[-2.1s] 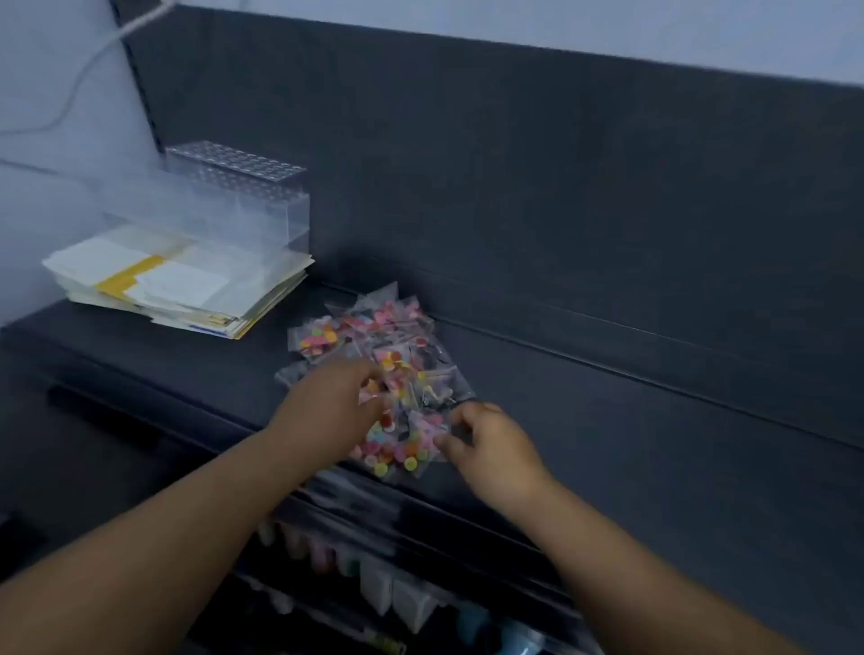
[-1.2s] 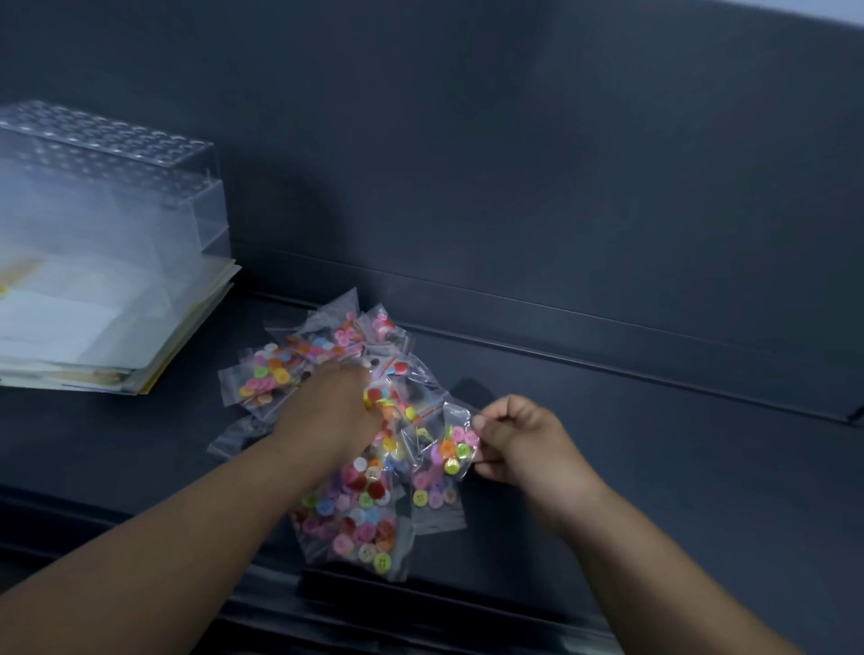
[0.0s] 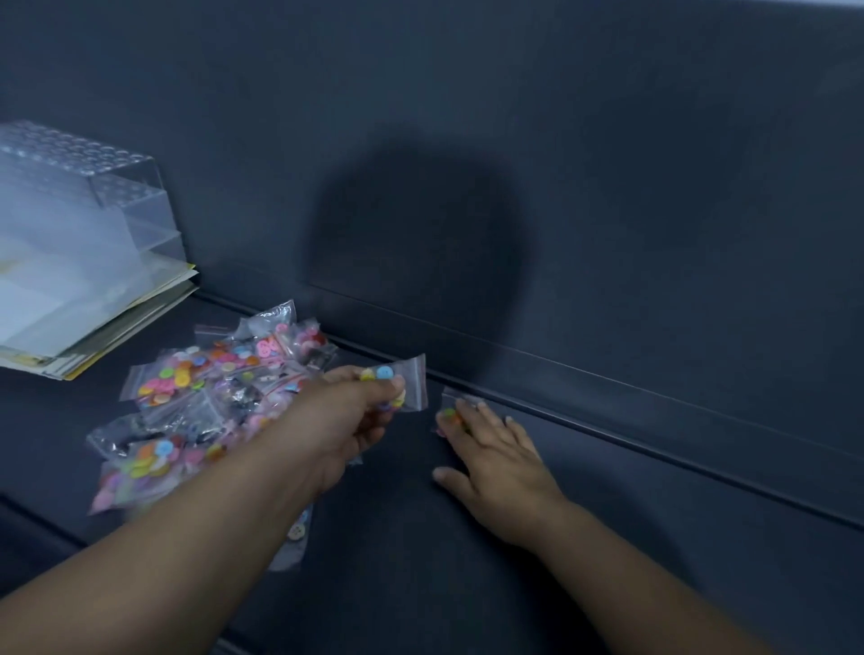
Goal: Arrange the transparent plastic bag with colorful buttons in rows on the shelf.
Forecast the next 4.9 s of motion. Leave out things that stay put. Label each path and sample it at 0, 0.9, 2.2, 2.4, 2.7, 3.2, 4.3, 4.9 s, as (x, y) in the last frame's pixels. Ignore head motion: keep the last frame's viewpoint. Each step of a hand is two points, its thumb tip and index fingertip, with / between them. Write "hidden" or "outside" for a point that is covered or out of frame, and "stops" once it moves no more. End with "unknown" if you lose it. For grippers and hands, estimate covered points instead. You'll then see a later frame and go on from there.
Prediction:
clear bag of blue, yellow and red buttons: (394, 384) (504, 429) (514, 431) stops
clear bag of pink and purple buttons: (293, 537) (293, 537) (293, 537) (293, 537) (293, 537) (304, 509) (559, 461) (555, 457)
clear bag of yellow, orange and blue buttons: hidden hidden hidden hidden hidden hidden (451, 438) (485, 424)
left hand: (405, 379)/(394, 377) (456, 407)/(465, 407) (378, 416)/(372, 355) (280, 429)/(272, 366) (246, 432)/(254, 381) (268, 454)/(271, 431) (448, 421)/(446, 417) (476, 406)/(474, 401)
right hand: (435, 461)/(439, 402) (523, 418)/(520, 413) (423, 425)/(422, 377) (349, 431)/(348, 383) (282, 464)/(299, 452) (286, 495)/(297, 477) (551, 461)/(548, 451) (553, 505)/(557, 445)

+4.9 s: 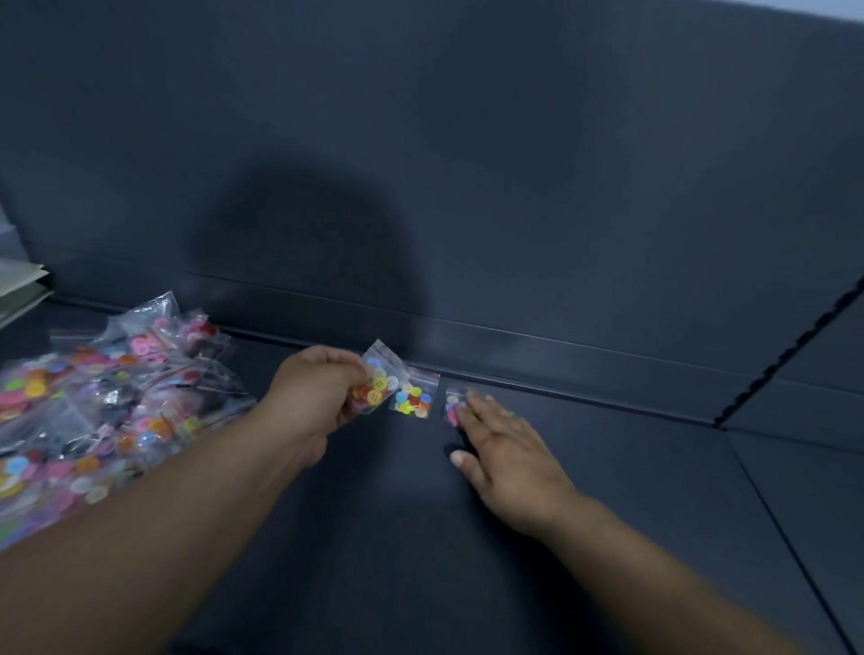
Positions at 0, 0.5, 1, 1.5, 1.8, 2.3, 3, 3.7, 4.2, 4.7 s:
clear bag of yellow, orange and blue buttons: (377, 380) (368, 367) (402, 379) (489, 401) (524, 420) (517, 406) stops
left hand: (370, 367)/(367, 361) (357, 358)/(359, 348) (392, 373)/(397, 359) (478, 394)/(479, 374) (469, 420)/(474, 379) (486, 466)/(476, 398) (456, 439)/(438, 378) (448, 440)/(431, 377) (443, 445)/(425, 376) (436, 443)/(419, 371)
right hand: (452, 447)/(454, 395) (441, 467)/(432, 396) (452, 399)/(459, 363) (502, 389)/(508, 391) (539, 416)/(549, 374) (489, 458)/(495, 403) (499, 453)/(499, 397) (466, 448)/(462, 386) (452, 443)/(456, 383) (464, 439)/(487, 396)

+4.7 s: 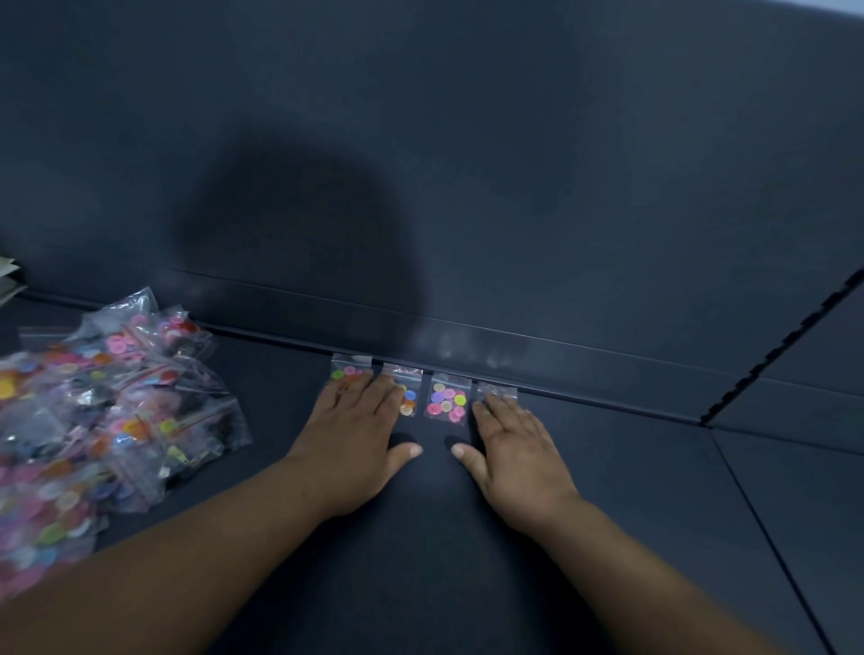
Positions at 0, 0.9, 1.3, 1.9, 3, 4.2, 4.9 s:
clear bag of red, pink and white buttons: hidden hidden hidden (102, 465) (460, 464) (545, 442) (537, 430)
clear bag of blue, pink and orange buttons: hidden hidden hidden hidden (415, 453) (497, 431) (514, 410)
left hand: (419, 445)/(404, 370) (53, 493)/(18, 420) outside/(32, 450) (34, 484)/(5, 467) (449, 432)/(451, 430) (507, 421)/(519, 415) (537, 420)/(533, 408)
right hand: (449, 440)/(474, 395) (159, 476)/(153, 435) (21, 539)/(63, 497) (49, 486)/(34, 479) (455, 450)/(463, 448) (556, 447)/(557, 436) (554, 405)/(546, 417)

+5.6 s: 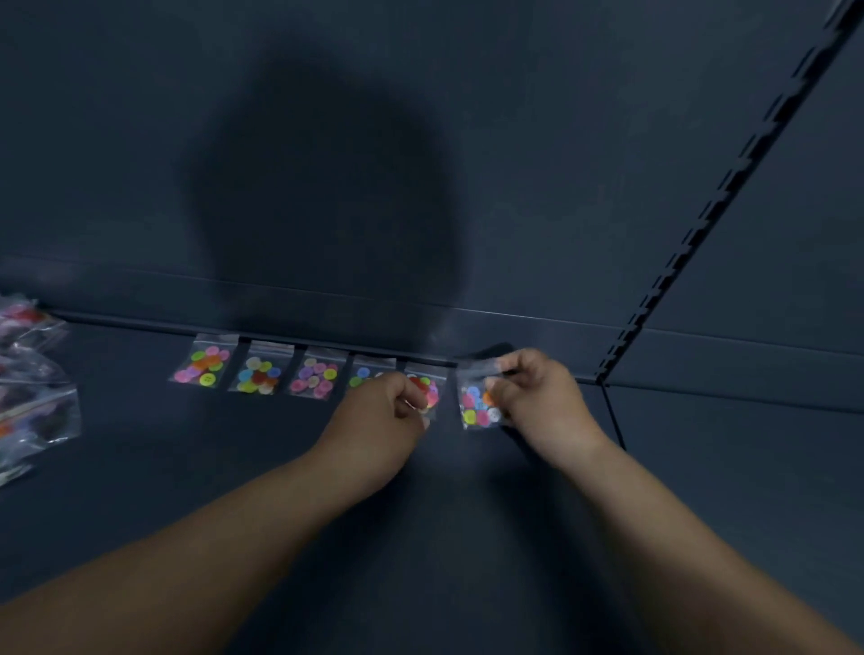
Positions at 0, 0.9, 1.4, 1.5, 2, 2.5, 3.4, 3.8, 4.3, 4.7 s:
clear bag of blue, pink and orange buttons: (481, 398) (468, 383) (474, 396) stops
clear bag of red, pink and yellow buttons: hidden hidden hidden hidden hidden hidden outside outside (155, 461) (359, 480)
clear bag of yellow and pink buttons: hidden hidden hidden hidden hidden hidden hidden outside (86, 446) (307, 446)
left hand: (421, 415)/(428, 408) (446, 448)/(444, 386) (400, 420)/(404, 360) (359, 412)/(362, 353) outside outside outside outside (148, 446)/(128, 442) (331, 460)/(340, 442)
right hand: (487, 378)/(488, 372) (447, 417)/(453, 376) (413, 401)/(412, 356) (377, 404)/(376, 357) outside outside outside outside (157, 452)/(166, 459) (348, 480)/(359, 471)

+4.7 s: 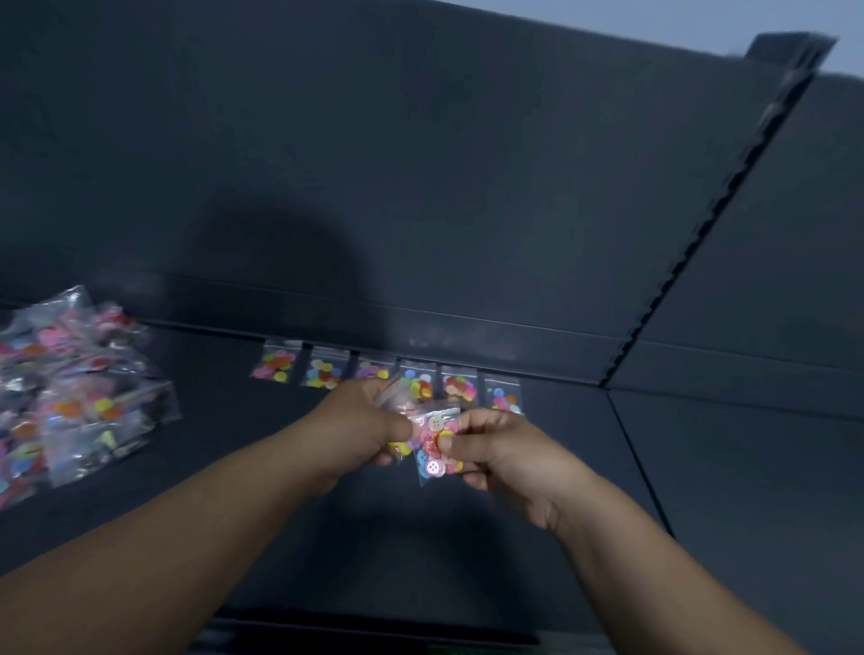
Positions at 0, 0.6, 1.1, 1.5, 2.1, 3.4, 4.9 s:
clear bag of red, pink and yellow buttons: (439, 443) (565, 406) (546, 405) (541, 401) hidden (543, 401) (543, 401)
clear bag of yellow and pink buttons: (398, 416) (465, 407) (467, 406) (475, 410) (526, 400) (594, 407) (594, 407)
left hand: (412, 430)/(420, 415) (471, 415)/(480, 399) (475, 411)/(480, 398) (478, 406)/(481, 398) (524, 417)/(523, 389) (497, 427)/(491, 374) outside
right hand: (430, 443)/(440, 435) (561, 400)/(569, 403) (557, 403)/(548, 389) (539, 412)/(530, 381) (542, 402)/(549, 383) (553, 412)/(554, 378) outside

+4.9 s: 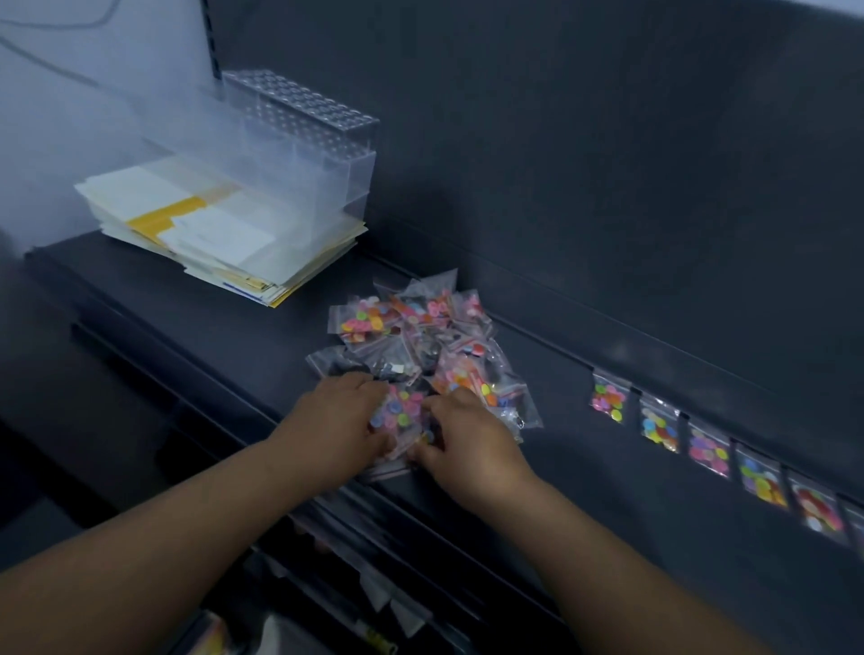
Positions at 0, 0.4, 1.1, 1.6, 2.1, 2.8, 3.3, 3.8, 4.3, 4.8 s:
clear bag of blue, green and white buttons: (400, 411) (399, 382) (479, 395) (557, 419) (589, 466) (591, 439) (597, 438) stops
clear bag of pink, green and blue buttons: hidden hidden (432, 393) (504, 425) (536, 429) (557, 436) (627, 443) (634, 474) (631, 468) (658, 469)
left hand: (395, 436)/(390, 378) (386, 395)/(407, 345) (431, 379)/(433, 362) (508, 421)/(521, 408) (543, 429)/(558, 421) (572, 438)/(589, 426) (639, 448)/(647, 431) (633, 468)/(636, 433) (652, 488)/(645, 443) (576, 435)/(556, 390)
right hand: (411, 437)/(419, 404) (400, 404)/(407, 389) (473, 394)/(483, 393) (559, 424)/(560, 418) (635, 448)/(626, 436) (611, 477)/(601, 425) (646, 454)/(653, 445) (684, 490)/(668, 462) (663, 501)/(653, 447) (588, 446)/(577, 404)

